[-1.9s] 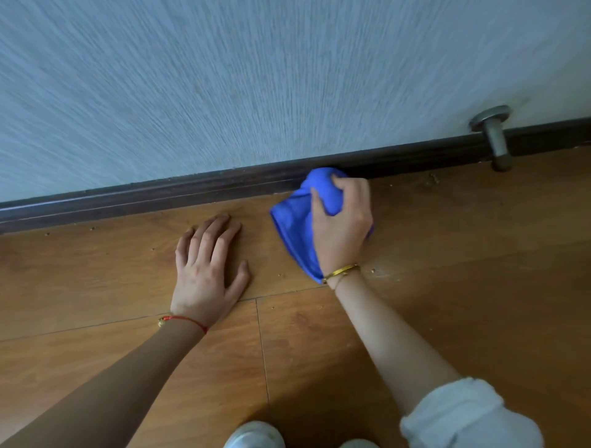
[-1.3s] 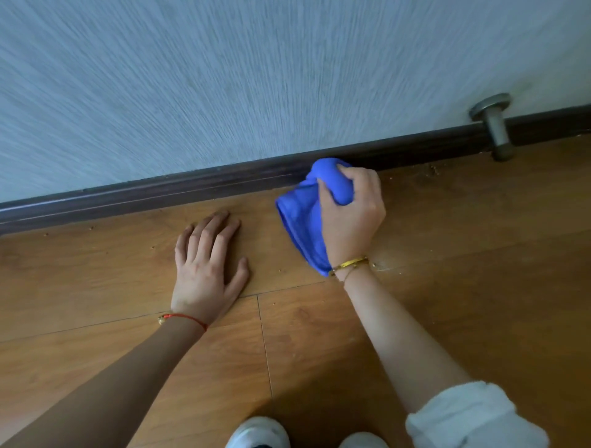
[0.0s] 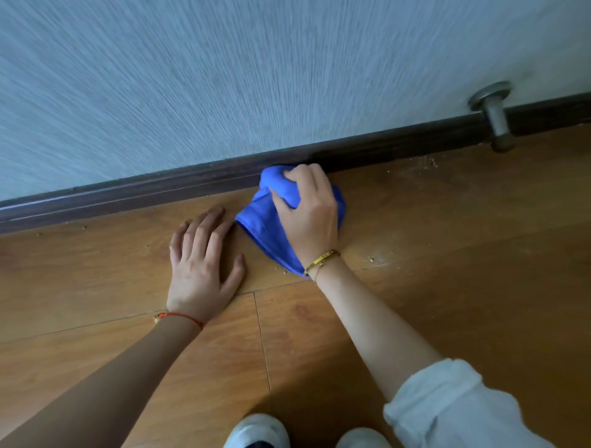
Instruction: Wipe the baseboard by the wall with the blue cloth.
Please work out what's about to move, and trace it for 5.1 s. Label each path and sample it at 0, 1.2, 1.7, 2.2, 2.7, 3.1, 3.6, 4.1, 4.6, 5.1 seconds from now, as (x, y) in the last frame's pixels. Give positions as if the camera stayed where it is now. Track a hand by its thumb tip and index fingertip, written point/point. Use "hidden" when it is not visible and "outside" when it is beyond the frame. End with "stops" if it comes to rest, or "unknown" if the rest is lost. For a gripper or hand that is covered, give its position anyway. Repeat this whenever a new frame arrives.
blue cloth: (275, 214) (334, 236) (486, 256) (536, 211) (566, 184) (515, 175) (498, 180) (479, 187) (505, 180) (535, 170)
left hand: (237, 252)/(226, 218) (240, 251)/(232, 218) (332, 242)/(333, 213) (412, 217)/(404, 188) (464, 214)/(455, 183) (450, 212)/(441, 182) (450, 214)/(442, 182) (452, 214)/(440, 183) (451, 213)/(442, 182) (475, 204)/(463, 172)
right hand: (292, 187)/(294, 190) (342, 209)/(354, 192) (505, 214)/(545, 190) (548, 178)/(573, 160) (579, 152)/outside (526, 149)/(541, 140) (514, 155)/(525, 145) (485, 166)/(490, 150) (521, 155)/(531, 142) (555, 146)/(570, 139)

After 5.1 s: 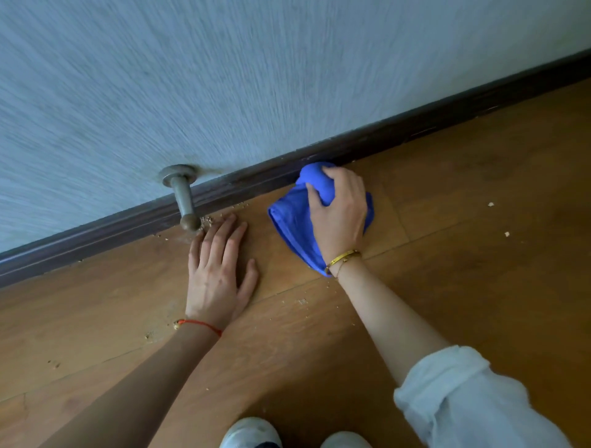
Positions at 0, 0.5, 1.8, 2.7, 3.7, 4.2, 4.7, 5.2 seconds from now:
blue cloth: (302, 213) (322, 202) (316, 203) (305, 208) (312, 201) (310, 205) (314, 205) (308, 209)
right hand: (315, 187)/(324, 179) (336, 170)/(348, 165) (337, 177)/(340, 169) (326, 181)/(327, 170) (328, 171)/(339, 160) (324, 173)/(335, 162) (327, 171)/(340, 162) (321, 176)/(330, 168)

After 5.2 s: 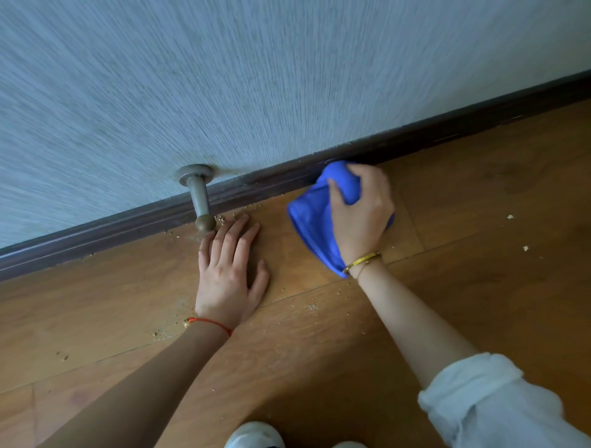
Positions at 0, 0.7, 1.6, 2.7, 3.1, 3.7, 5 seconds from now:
blue cloth: (322, 213) (341, 225) (492, 195) (455, 176) (427, 186) (431, 183) (467, 170)
left hand: (260, 257)/(251, 224) (266, 258)/(258, 226) (393, 212)/(383, 179) (395, 219)/(383, 187) (394, 219)/(380, 189) (364, 225)/(343, 195) (365, 226)/(342, 196)
right hand: (337, 181)/(347, 173) (345, 197)/(353, 179) (501, 164)/(516, 146) (468, 147)/(478, 137) (440, 158)/(449, 148) (448, 153)/(459, 143) (488, 135)/(499, 128)

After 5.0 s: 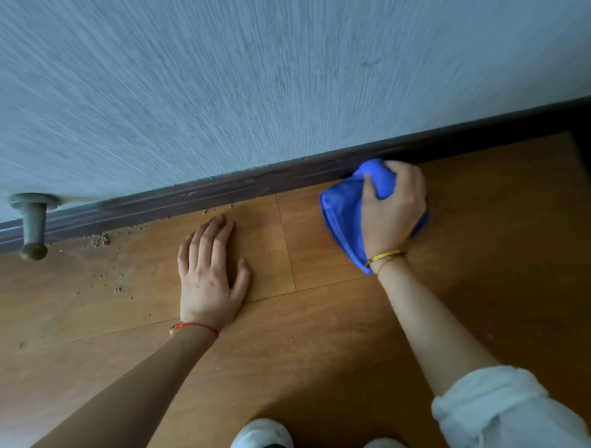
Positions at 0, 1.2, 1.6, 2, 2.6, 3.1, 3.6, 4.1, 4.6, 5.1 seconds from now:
blue cloth: (354, 210) (402, 200) (364, 204) (351, 209) (384, 206) (394, 199) (417, 188) (415, 187) (420, 185) (405, 191)
left hand: (241, 258)/(225, 224) (304, 239)/(295, 204) stops
right hand: (374, 177)/(385, 170) (423, 169)/(434, 161) (387, 178)/(395, 167) (371, 180)/(375, 170) (404, 175)/(415, 164) (416, 167)/(431, 159) (444, 154)/(456, 151) (444, 156)/(459, 149) (448, 154)/(462, 145) (427, 160)/(440, 150)

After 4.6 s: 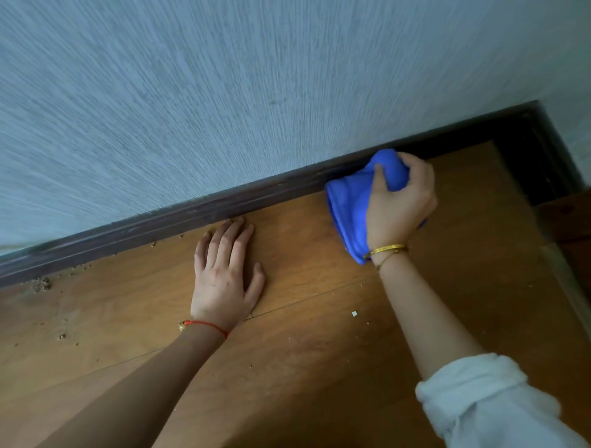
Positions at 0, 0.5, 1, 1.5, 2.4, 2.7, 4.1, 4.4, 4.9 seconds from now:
blue cloth: (362, 200) (348, 207) (322, 218) (313, 225) (307, 224) (348, 207) (398, 189) (424, 182) (428, 178)
left hand: (256, 259)/(246, 226) (257, 260)/(247, 226) (256, 262)/(246, 227) (255, 262)/(246, 227) (255, 261)/(246, 227) (256, 260)/(246, 227) (331, 237)/(325, 204) stops
right hand: (383, 169)/(394, 160) (365, 177)/(375, 167) (337, 185)/(347, 175) (324, 195)/(333, 183) (321, 194)/(327, 184) (367, 177)/(377, 170) (422, 163)/(435, 156) (446, 156)/(459, 148) (457, 147)/(470, 145)

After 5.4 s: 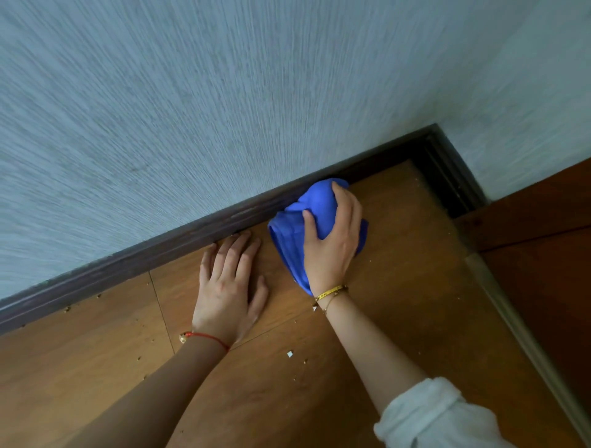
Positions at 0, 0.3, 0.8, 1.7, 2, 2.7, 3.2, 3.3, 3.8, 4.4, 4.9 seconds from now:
blue cloth: (301, 227) (354, 200) (362, 198) (376, 192) (317, 221) (355, 202) (322, 229) (315, 229) (385, 187) (359, 199) (339, 201)
left hand: (260, 274)/(253, 242) (261, 275)/(253, 241) (260, 274)/(253, 241) (261, 274)/(252, 241) (261, 275)/(253, 241) (261, 273)/(253, 240) (268, 269)/(263, 239) stops
right hand: (308, 208)/(333, 187) (367, 181)/(387, 168) (378, 177)/(392, 167) (391, 169)/(404, 158) (331, 198)/(342, 185) (369, 181)/(381, 169) (332, 203)/(336, 191) (330, 204)/(335, 192) (403, 165)/(417, 154) (378, 178)/(389, 167) (356, 182)/(365, 165)

